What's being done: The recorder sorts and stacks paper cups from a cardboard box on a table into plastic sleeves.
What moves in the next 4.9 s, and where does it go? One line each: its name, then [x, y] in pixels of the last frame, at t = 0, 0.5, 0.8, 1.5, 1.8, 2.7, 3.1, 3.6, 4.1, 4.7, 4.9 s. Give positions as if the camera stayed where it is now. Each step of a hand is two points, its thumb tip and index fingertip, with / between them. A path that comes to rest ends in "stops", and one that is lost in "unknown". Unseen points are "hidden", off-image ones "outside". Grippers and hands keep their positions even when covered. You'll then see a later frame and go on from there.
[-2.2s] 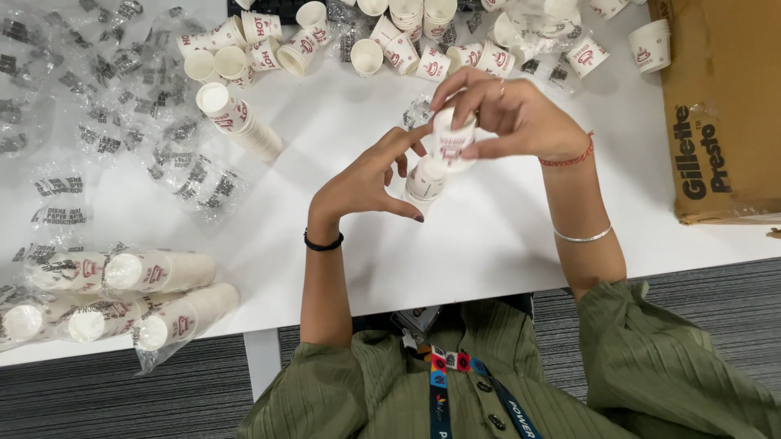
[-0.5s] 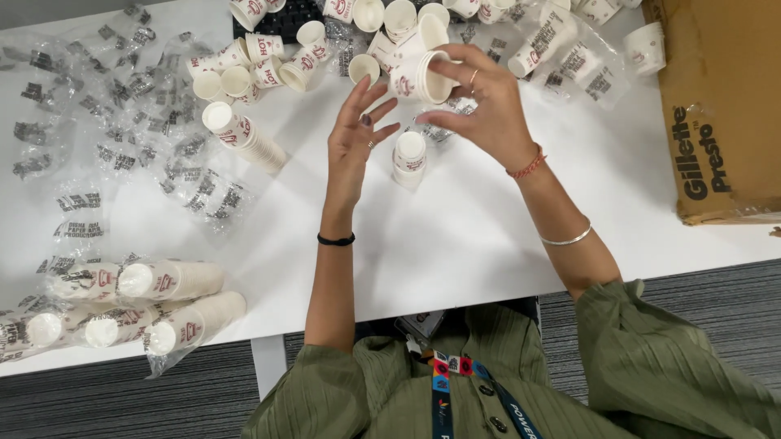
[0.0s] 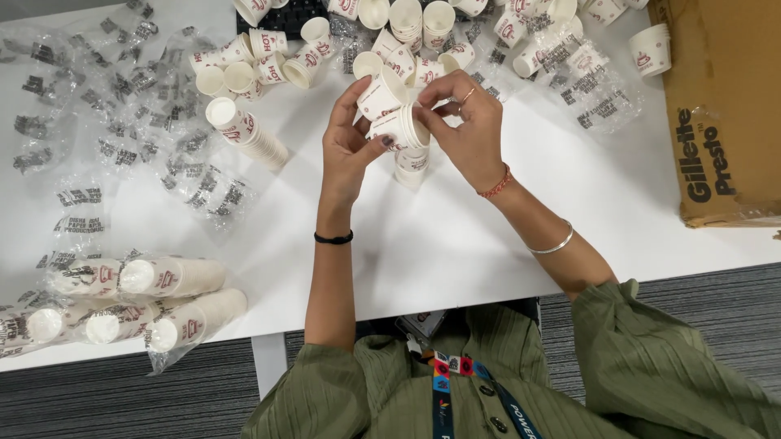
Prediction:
tall stack of paper cups: [411, 166] [411, 166] [411, 166] [411, 166] [411, 166] [411, 166] [411, 166] [411, 166] [411, 166] [406, 158] [363, 150]
bunch of nested paper cups: [388, 110] [358, 103] [357, 106] [344, 104] [372, 117] [346, 109] [361, 109] [343, 101] [390, 132] [411, 143] hidden
white printed paper cup: hidden [437, 104] [428, 95] [412, 144] hidden hidden hidden hidden hidden hidden hidden
white printed paper cup: hidden hidden hidden hidden hidden hidden [368, 132] [412, 123] [412, 146] hidden hidden
clear printed plastic sleeve: [475, 89] [475, 89] [475, 89] [475, 89] [475, 89] [475, 89] [475, 89] [475, 89] [475, 89] [475, 89] [462, 124]
left hand: [394, 138]/[368, 80] [357, 127]/[330, 75] [355, 127]/[327, 80] [346, 126]/[315, 76] [377, 148]/[347, 82] [353, 139]/[316, 78] [370, 144]/[336, 78] [344, 122]/[323, 82] [389, 149]/[378, 104] [372, 139]/[355, 86] [359, 172]/[331, 128]
right hand: [418, 108]/[423, 98] [442, 109]/[445, 77] [449, 106]/[425, 70] [410, 174]/[387, 120] [396, 171]/[383, 117] [423, 162]/[406, 110] [392, 175]/[376, 127] [416, 149]/[415, 98] [431, 182]/[405, 103] [421, 183]/[404, 143] [382, 176]/[377, 153]

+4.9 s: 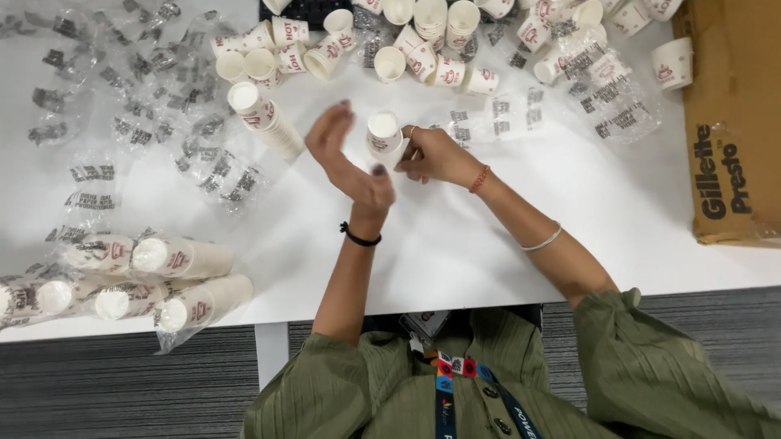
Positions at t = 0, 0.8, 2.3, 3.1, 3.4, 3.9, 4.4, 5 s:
tall stack of paper cups: [386, 140] [266, 157] [251, 143] [279, 153] stops
clear printed plastic sleeve: [494, 118] [487, 144] [487, 144] [589, 132] stops
white printed paper cup: hidden [432, 76] [432, 76] [432, 76] [467, 64] [460, 152] [458, 166] [458, 166]
left hand: [384, 160]/[360, 114] [458, 170]/[454, 149] [256, 118]/[224, 119] [457, 140]/[448, 108] [433, 128]/[427, 99] [470, 178]/[443, 100] [332, 16]/[288, 5] [282, 11]/[238, 43]
right hand: [399, 168]/[396, 146] [312, 180]/[304, 176] [424, 97]/[419, 104] [494, 95]/[501, 70] [455, 88]/[462, 52] [470, 169]/[453, 140] [482, 160]/[479, 126] [493, 166]/[479, 140]

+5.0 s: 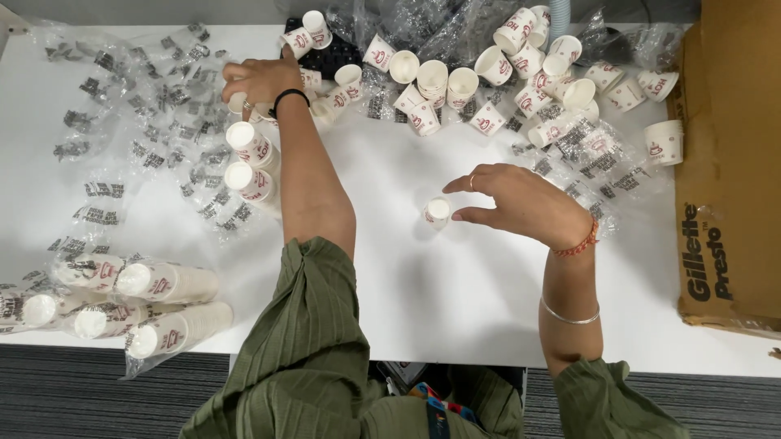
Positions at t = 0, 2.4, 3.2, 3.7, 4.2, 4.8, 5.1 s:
short stack of paper cups: [327, 109] [231, 269] [307, 256] [354, 247] [370, 237] [395, 223] [395, 223]
paper cup marked HOT: hidden hidden hidden [374, 146] [433, 195] [407, 177] [417, 187]
white printed paper cup: hidden hidden hidden hidden [500, 170] [438, 209] [434, 213]
right hand: [457, 218]/[447, 190] [284, 301]/[267, 269] [196, 296]/[175, 273] [358, 255]/[332, 241] [516, 166]/[507, 139] [444, 226]/[450, 212] [440, 227]/[444, 208]

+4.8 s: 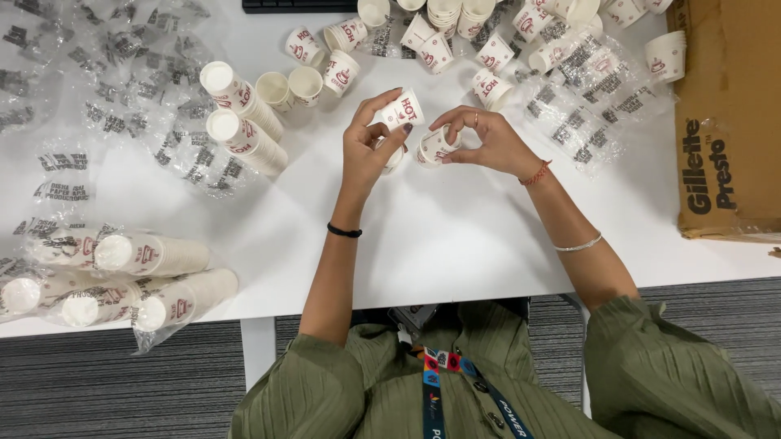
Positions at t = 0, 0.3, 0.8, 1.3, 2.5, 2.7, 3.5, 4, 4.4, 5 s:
short stack of paper cups: [390, 156] [390, 156] [390, 156] [390, 156] [390, 156] [390, 156] [390, 156] [420, 162] [453, 120] [442, 133]
paper cup marked HOT: [402, 112] [414, 122] [431, 134] [444, 136] hidden hidden hidden hidden hidden hidden
nested white printed cups: [492, 88] [492, 88] [504, 92] [488, 96] [393, 112] [397, 111] [439, 127] hidden hidden hidden
nested cups marked HOT: [305, 85] [305, 85] [305, 85] [305, 85] [305, 85] [305, 85] [305, 85] [305, 85] [305, 85] [329, 86]
white printed paper cup: [273, 90] [273, 90] [273, 90] [273, 90] [273, 90] [273, 90] [273, 90] [273, 90] [273, 90] [296, 88]
white printed paper cup: [340, 73] [340, 73] [340, 73] [340, 73] [340, 73] [340, 73] [340, 73] [340, 73] [340, 73] [362, 69]
left hand: [408, 129]/[397, 93] [418, 139]/[404, 109] [435, 152]/[433, 121] [453, 152]/[452, 123] [413, 131]/[394, 101] [416, 134]/[399, 103] [426, 146]/[415, 108] [404, 117]/[433, 116] [347, 113]/[326, 78] [324, 111]/[321, 92]
right hand: [445, 162]/[450, 146] [440, 163]/[443, 142] [494, 105]/[495, 76] [478, 115]/[500, 69] [448, 155]/[447, 110] [448, 153]/[446, 109] [446, 148]/[451, 116] [417, 181]/[421, 162] [442, 135]/[462, 114] [438, 147]/[450, 122]

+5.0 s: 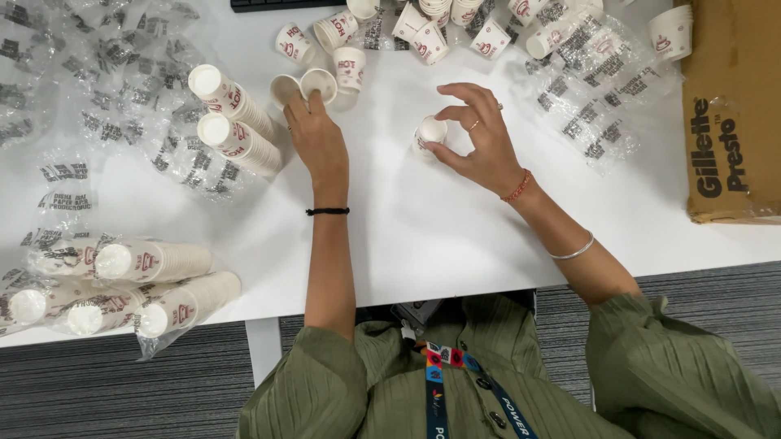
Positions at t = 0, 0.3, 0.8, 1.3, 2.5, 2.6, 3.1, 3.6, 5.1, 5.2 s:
nested cups marked HOT: [318, 88] [428, 118] [359, 109] [397, 116] [419, 122] [417, 122] [453, 89] [471, 87] [432, 134] hidden
white printed paper cup: [286, 91] [423, 97] [437, 122] [433, 131] hidden hidden hidden hidden hidden hidden
white printed paper cup: [349, 69] [375, 73] [416, 98] [416, 98] hidden hidden hidden hidden hidden hidden
left hand: [314, 114]/[310, 95] [419, 136]/[418, 123] [385, 118]/[341, 74] [406, 123]/[390, 89] [425, 142]/[406, 96] [421, 138]/[409, 101] [436, 155]/[430, 108] [408, 140]/[387, 112] [399, 167]/[389, 100] [358, 101]/[335, 61]
right hand: [428, 146]/[438, 120] [435, 143]/[446, 112] [447, 133]/[444, 108] [462, 115]/[441, 94] [425, 143]/[440, 118] [428, 143]/[442, 120] [459, 115]/[480, 67] [462, 113]/[479, 57] [429, 158]/[445, 94] [428, 159]/[450, 89]

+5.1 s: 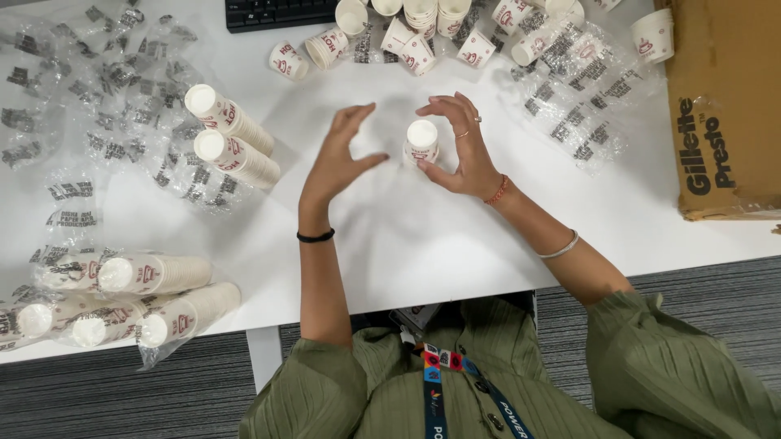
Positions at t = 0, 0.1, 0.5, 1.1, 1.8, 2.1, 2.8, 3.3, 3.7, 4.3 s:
white printed paper cup: [288, 61] [288, 61] [289, 57] [422, 127] [427, 132] [422, 133] hidden hidden hidden hidden
nested cups marked HOT: [327, 48] [327, 48] [327, 48] [327, 48] [327, 48] [331, 58] [376, 109] [424, 146] [368, 115] [419, 122]
paper cup marked HOT: hidden hidden hidden hidden hidden hidden [450, 122] [422, 119] hidden hidden
paper cup marked HOT: hidden hidden hidden hidden hidden [326, 26] [317, 44] stops
left hand: [392, 172]/[380, 108] [351, 109]/[327, 71] [306, 88]/[277, 47] [415, 125]/[411, 126] [334, 65]/[300, 21] [344, 79]/[310, 53] [381, 137]/[361, 99] [419, 169]/[411, 124] [386, 137]/[366, 91] [430, 142]/[413, 99]
right hand: [421, 163]/[433, 99] [420, 164]/[438, 95] [436, 146]/[447, 88] [418, 162]/[429, 127] [411, 159]/[420, 118] [429, 155]/[458, 106] [442, 135]/[461, 114] [421, 165]/[448, 128] [433, 137]/[446, 108] [479, 98]/[468, 75]

